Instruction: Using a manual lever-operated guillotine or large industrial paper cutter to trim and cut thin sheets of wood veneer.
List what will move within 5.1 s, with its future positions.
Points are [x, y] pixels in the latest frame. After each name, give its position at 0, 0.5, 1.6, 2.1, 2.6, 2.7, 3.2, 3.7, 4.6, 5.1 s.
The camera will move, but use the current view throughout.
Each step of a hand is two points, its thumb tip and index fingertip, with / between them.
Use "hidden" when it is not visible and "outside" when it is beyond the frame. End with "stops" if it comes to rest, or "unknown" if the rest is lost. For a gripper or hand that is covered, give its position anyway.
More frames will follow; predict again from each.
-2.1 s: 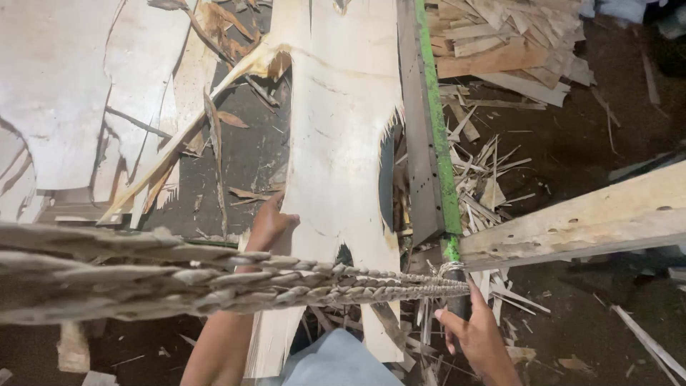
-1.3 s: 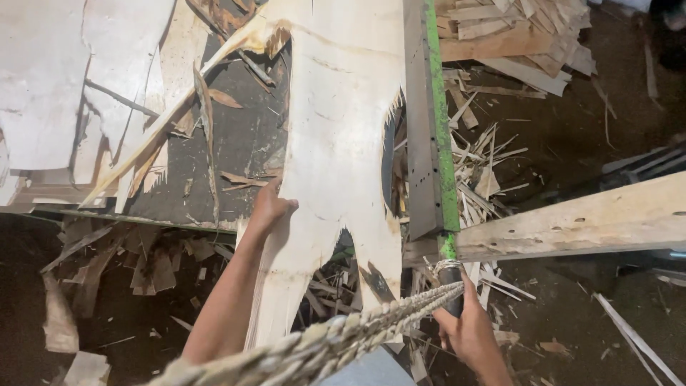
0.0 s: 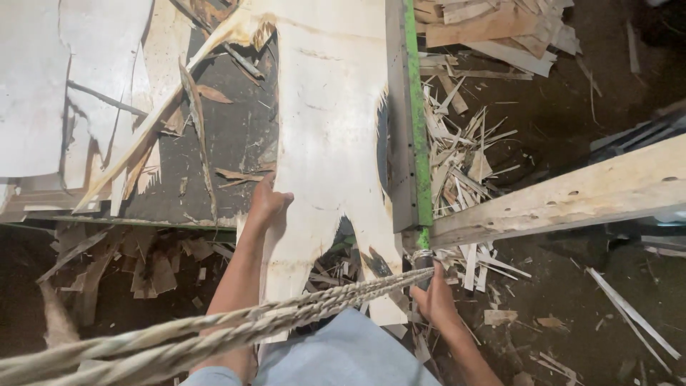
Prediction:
green cutter blade lever with black handle: [418, 129] [418, 136] [429, 138] [421, 130] [418, 139] [420, 137] [438, 130] [435, 117] stops
stack of pale veneer sheets: [328, 139] [331, 143] [330, 127] [322, 139] [315, 167] [315, 167] [334, 169] [337, 154] [316, 133] [311, 139]
left hand: [292, 195]/[286, 174] [293, 195]/[283, 174] [290, 175]/[284, 155] [282, 202]/[274, 182] [272, 245]/[264, 221] [275, 245]/[268, 221] [294, 234]/[287, 205] [300, 215]/[295, 193] [280, 203]/[274, 179] [285, 212]/[281, 190]
right hand: [415, 289]/[432, 260] [411, 289]/[430, 264] [431, 290]/[443, 267] [416, 284]/[435, 263] [407, 287]/[428, 270] [413, 284]/[433, 264] [432, 279]/[441, 262] [423, 278]/[433, 258] [409, 292]/[428, 251] [406, 295]/[435, 254]

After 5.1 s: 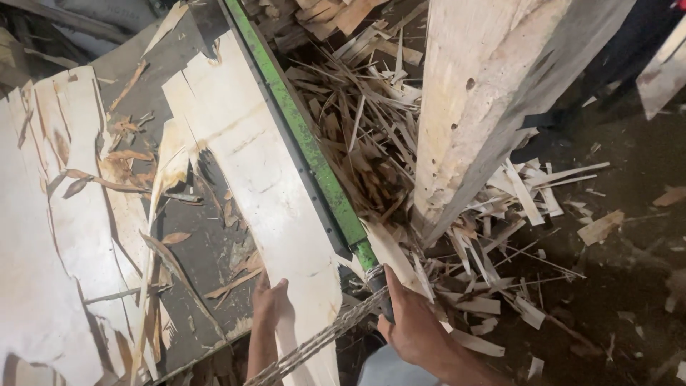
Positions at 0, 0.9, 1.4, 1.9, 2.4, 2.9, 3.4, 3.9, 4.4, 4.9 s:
green cutter blade lever with black handle: [308, 150] [318, 161] [339, 154] [331, 164] [341, 168] [347, 164] [330, 166] [322, 152] [317, 160] [295, 153]
stack of pale veneer sheets: [273, 209] [295, 205] [306, 201] [299, 192] [292, 192] [297, 196] [294, 196] [300, 215] [305, 214] [270, 209]
left hand: [285, 280]/[276, 263] [297, 277]/[287, 259] [311, 268]/[298, 250] [301, 248]/[290, 233] [298, 244]/[287, 226] [298, 242]/[284, 224] [298, 250]/[283, 234] [308, 292]/[292, 265] [306, 273]/[293, 250] [292, 275]/[280, 252]
right hand: [381, 319]/[391, 264] [388, 311]/[396, 256] [416, 303]/[420, 261] [410, 298]/[407, 255] [411, 300]/[415, 268] [422, 297]/[425, 262] [405, 294]/[409, 267] [405, 303]/[412, 279] [391, 309]/[397, 278] [370, 327]/[384, 278]

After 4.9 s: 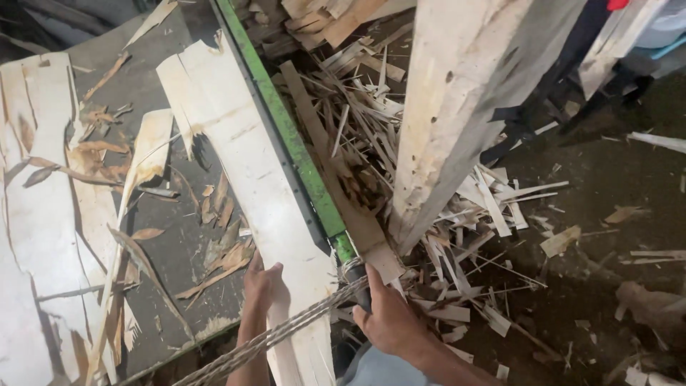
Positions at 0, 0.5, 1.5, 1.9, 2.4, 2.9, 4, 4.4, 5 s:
green cutter blade lever with black handle: [292, 139] [297, 144] [298, 148] [301, 155] [334, 157] [340, 156] [320, 155] [305, 159] [315, 167]
stack of pale veneer sheets: [263, 198] [269, 207] [275, 210] [276, 212] [307, 203] [310, 191] [315, 199] [298, 206] [289, 205]
left hand: [281, 264]/[269, 242] [283, 263]/[268, 243] [292, 262]/[277, 245] [293, 263]/[277, 246] [315, 257]/[299, 239] [325, 253]/[303, 237] [331, 265]/[316, 240] [312, 257]/[295, 236] [309, 255]/[293, 234]
right hand: [355, 308]/[371, 263] [358, 315]/[373, 273] [364, 317]/[380, 271] [362, 315]/[377, 267] [415, 307]/[420, 264] [412, 306]/[414, 273] [391, 308]/[399, 269] [374, 319]/[387, 274] [372, 318]/[385, 275]

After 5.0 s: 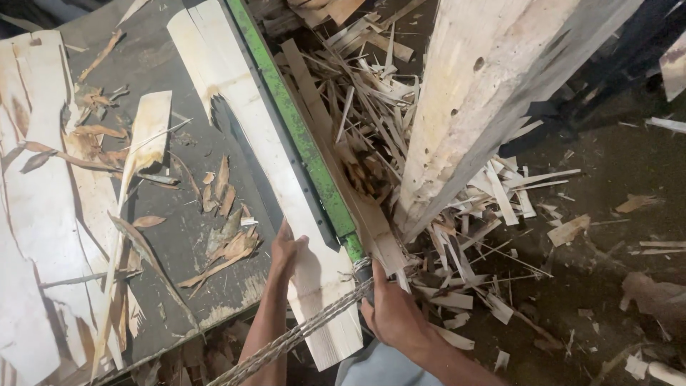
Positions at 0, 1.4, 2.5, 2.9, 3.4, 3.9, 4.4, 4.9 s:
green cutter blade lever with black handle: [307, 150] [317, 145] [317, 132] [316, 130] [314, 134] [315, 139] [315, 141] [315, 150]
stack of pale veneer sheets: [284, 188] [304, 175] [287, 178] [284, 190] [311, 198] [338, 187] [331, 190] [334, 196]
left hand: [305, 237]/[289, 217] [325, 229]/[305, 208] [319, 227]/[308, 213] [298, 250]/[275, 228] [333, 259]/[315, 238] [357, 245]/[339, 230] [352, 243]/[338, 226] [349, 242]/[332, 226]
right hand: [363, 300]/[377, 258] [388, 292]/[393, 260] [396, 286]/[401, 250] [396, 289]/[402, 265] [392, 287]/[397, 262] [390, 285]/[399, 257] [392, 288]/[394, 258] [390, 295]/[390, 262]

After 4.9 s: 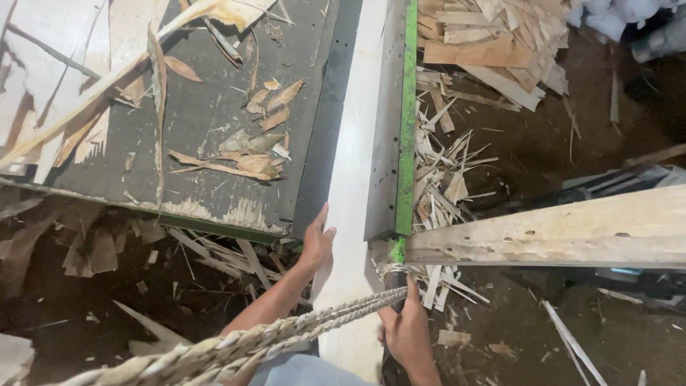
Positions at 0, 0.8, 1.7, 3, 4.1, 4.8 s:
green cutter blade lever with black handle: [405, 145] [386, 146] [386, 148] [391, 136] [434, 156] [434, 156]
stack of pale veneer sheets: [349, 182] [351, 172] [350, 159] [352, 154] [319, 163] [293, 141]
left hand: [333, 229]/[325, 205] [332, 220]/[325, 196] [339, 198]/[331, 174] [343, 197]/[333, 166] [314, 209]/[309, 212] [291, 235]/[286, 222]
right hand: [380, 305]/[392, 277] [361, 295]/[384, 272] [364, 298]/[383, 277] [375, 291]/[383, 275] [324, 277]/[340, 271] [345, 306]/[347, 297]

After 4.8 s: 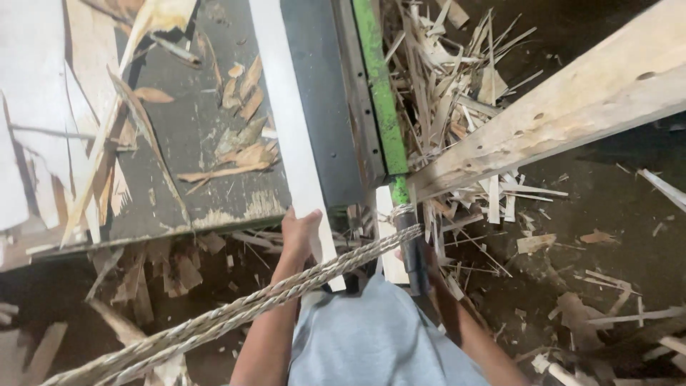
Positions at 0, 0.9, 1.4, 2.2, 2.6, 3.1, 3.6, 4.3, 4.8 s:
stack of pale veneer sheets: [292, 123] [267, 121] stops
notched veneer offcut with wide ends: [386, 209] [417, 130] [271, 63] [143, 74] [177, 102] stops
left hand: [318, 212]/[311, 201] [395, 159]/[383, 143] [266, 152]/[259, 126] [217, 168]/[207, 146] [298, 193]/[275, 174] [313, 186]/[292, 165] stops
right hand: [401, 259]/[402, 250] [446, 273]/[455, 262] [369, 200]/[373, 167] [335, 170]/[331, 150] [379, 230]/[396, 218] [366, 230]/[373, 221] [347, 214]/[348, 214] [375, 199]/[367, 197] [365, 220]/[372, 206]

